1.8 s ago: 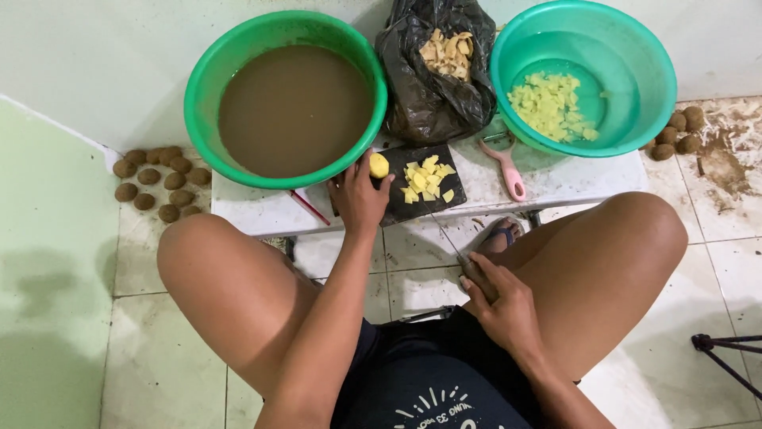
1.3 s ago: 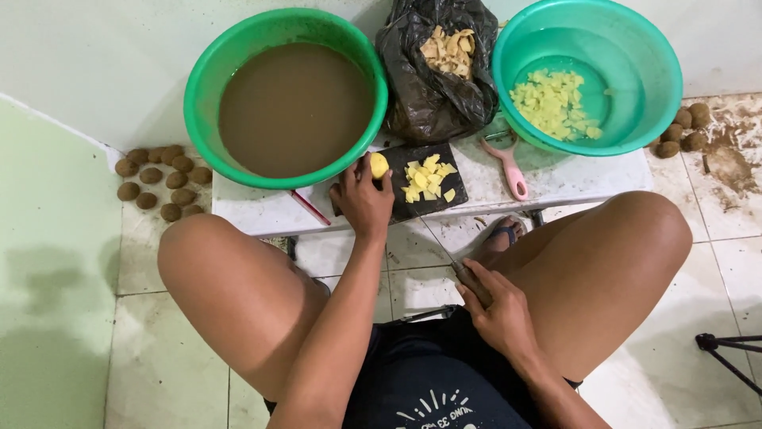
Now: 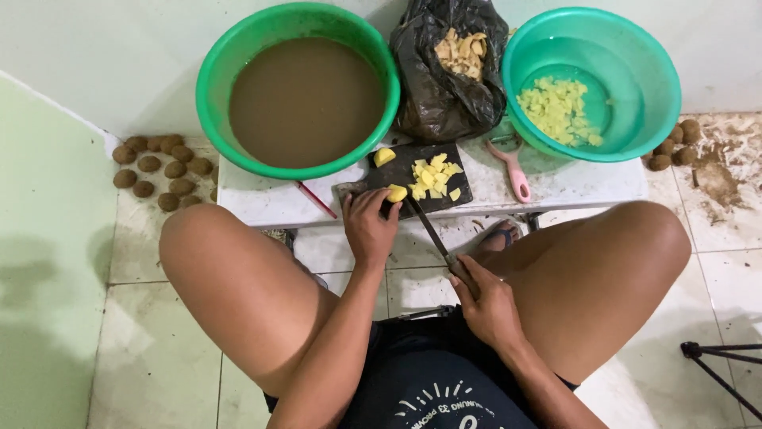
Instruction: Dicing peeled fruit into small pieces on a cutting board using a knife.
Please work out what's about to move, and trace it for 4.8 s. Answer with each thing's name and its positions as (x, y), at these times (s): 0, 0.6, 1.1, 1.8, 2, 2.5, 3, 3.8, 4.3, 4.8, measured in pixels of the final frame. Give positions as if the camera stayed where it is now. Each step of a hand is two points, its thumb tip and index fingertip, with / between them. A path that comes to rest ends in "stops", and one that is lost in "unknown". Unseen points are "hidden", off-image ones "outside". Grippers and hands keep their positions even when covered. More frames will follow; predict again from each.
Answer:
kitchen knife: (441, 245) (433, 243) (429, 247) (429, 244) (422, 239) (429, 234) (437, 249) (439, 214) (430, 231) (423, 231)
peeled yellow wedge: (396, 193) (385, 182) (380, 183) (380, 180) (380, 176) stops
peeled yellow wedge: hidden hidden hidden (366, 179) (366, 179) (388, 199) (385, 201) (395, 198) stops
left hand: (400, 202)/(389, 190) (389, 192)/(380, 181) (386, 184)/(380, 177) (373, 182)/(369, 171) (371, 181)/(369, 171) (398, 203)/(390, 189) (389, 203)/(386, 193) (390, 200)/(394, 191) (398, 204)/(398, 193) (398, 199)/(400, 194)
right hand: (452, 281)/(459, 257) (444, 279)/(450, 254) (443, 282)/(447, 260) (443, 279)/(447, 256) (434, 274)/(441, 252) (441, 271)/(448, 247) (448, 284)/(454, 261) (455, 249)/(458, 226) (443, 269)/(449, 246) (434, 269)/(442, 245)

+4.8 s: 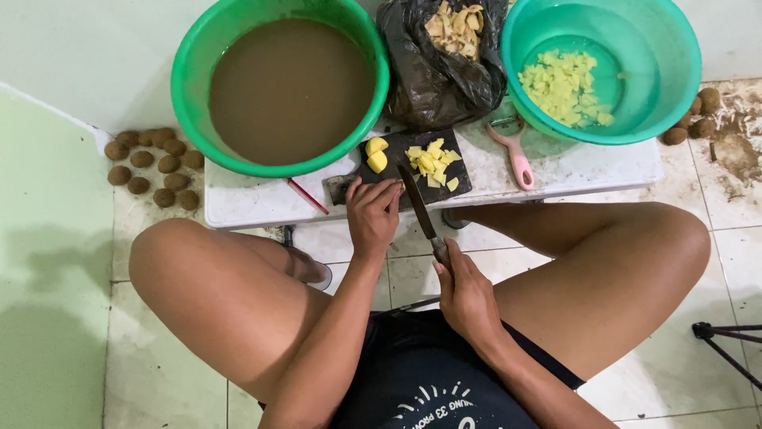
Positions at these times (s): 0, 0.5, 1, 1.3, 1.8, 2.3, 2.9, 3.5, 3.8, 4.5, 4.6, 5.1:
kitchen knife: (426, 223) (422, 220) (418, 215) (418, 216) (437, 209) (428, 222) (422, 222) (418, 216) (429, 235) (429, 232) (427, 232) (416, 216)
right hand: (439, 263)/(446, 237) (431, 266)/(439, 238) (425, 257)/(435, 231) (426, 263)/(438, 237) (449, 253)/(457, 226) (440, 266)/(447, 238) (431, 267)/(439, 240) (426, 257)/(435, 232) (443, 277)/(445, 253) (442, 278)/(448, 249) (441, 278)/(447, 248) (428, 261)/(437, 235)

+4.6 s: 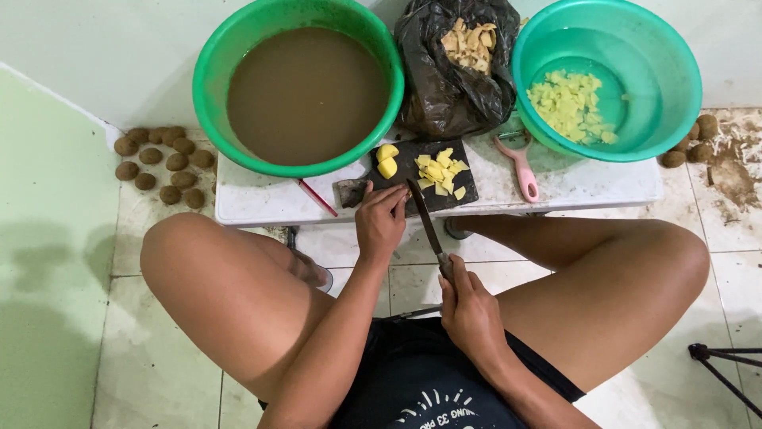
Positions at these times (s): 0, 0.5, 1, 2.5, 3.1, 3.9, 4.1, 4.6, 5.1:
kitchen knife: (433, 238) (423, 223) (442, 230) (503, 207) (458, 226) (447, 218) (441, 224) (435, 229) (429, 225)
left hand: (403, 198)/(406, 190) (403, 196)/(408, 186) (403, 197)/(408, 186) (455, 187)/(445, 168) (402, 197)/(403, 188) stops
right hand: (445, 284)/(452, 255) (433, 267)/(442, 242) (453, 274)/(463, 248) (537, 256)/(532, 229) (476, 262)/(479, 235) (456, 254)/(464, 230) (451, 264)/(458, 239) (446, 272)/(452, 247) (438, 267)/(444, 241)

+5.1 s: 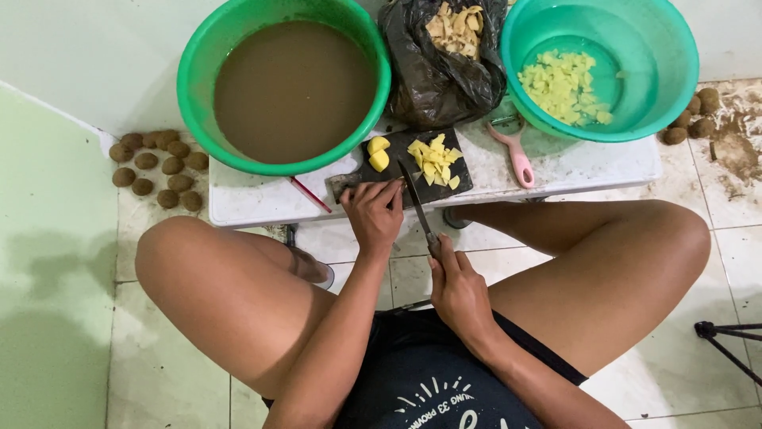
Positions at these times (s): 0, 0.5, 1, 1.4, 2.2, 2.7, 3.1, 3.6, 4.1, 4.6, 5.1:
kitchen knife: (423, 217) (421, 214) (431, 226) (427, 223) (418, 212) (436, 232) (427, 234) (419, 219) (429, 227) (436, 214) (428, 225)
right hand: (433, 258)/(439, 233) (429, 256)/(437, 230) (444, 269)/(449, 243) (441, 272)/(447, 243) (428, 253)/(435, 226) (451, 279)/(456, 250) (442, 279)/(447, 250) (429, 263)/(437, 237) (441, 268)/(447, 241) (449, 257)/(455, 231) (441, 267)/(447, 241)

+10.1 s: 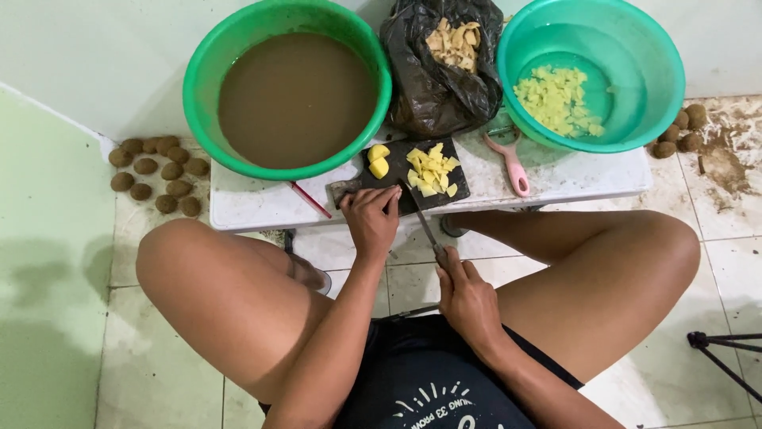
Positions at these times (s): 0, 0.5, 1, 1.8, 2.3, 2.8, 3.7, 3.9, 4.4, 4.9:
kitchen knife: (427, 229) (452, 216) (476, 220) (426, 229) (421, 228) (415, 222) (421, 231) (417, 228) (429, 237) (426, 238)
left hand: (397, 191)/(399, 187) (425, 198)/(424, 190) (440, 190)/(430, 180) (393, 196)/(393, 190) stops
right hand: (438, 270)/(445, 247) (468, 254)/(467, 231) (503, 267)/(499, 241) (441, 278)/(445, 245) (436, 278)/(439, 245) (427, 267)/(429, 236) (436, 280)/(437, 249) (432, 275)/(434, 244) (444, 284)/(445, 253) (439, 284)/(440, 252)

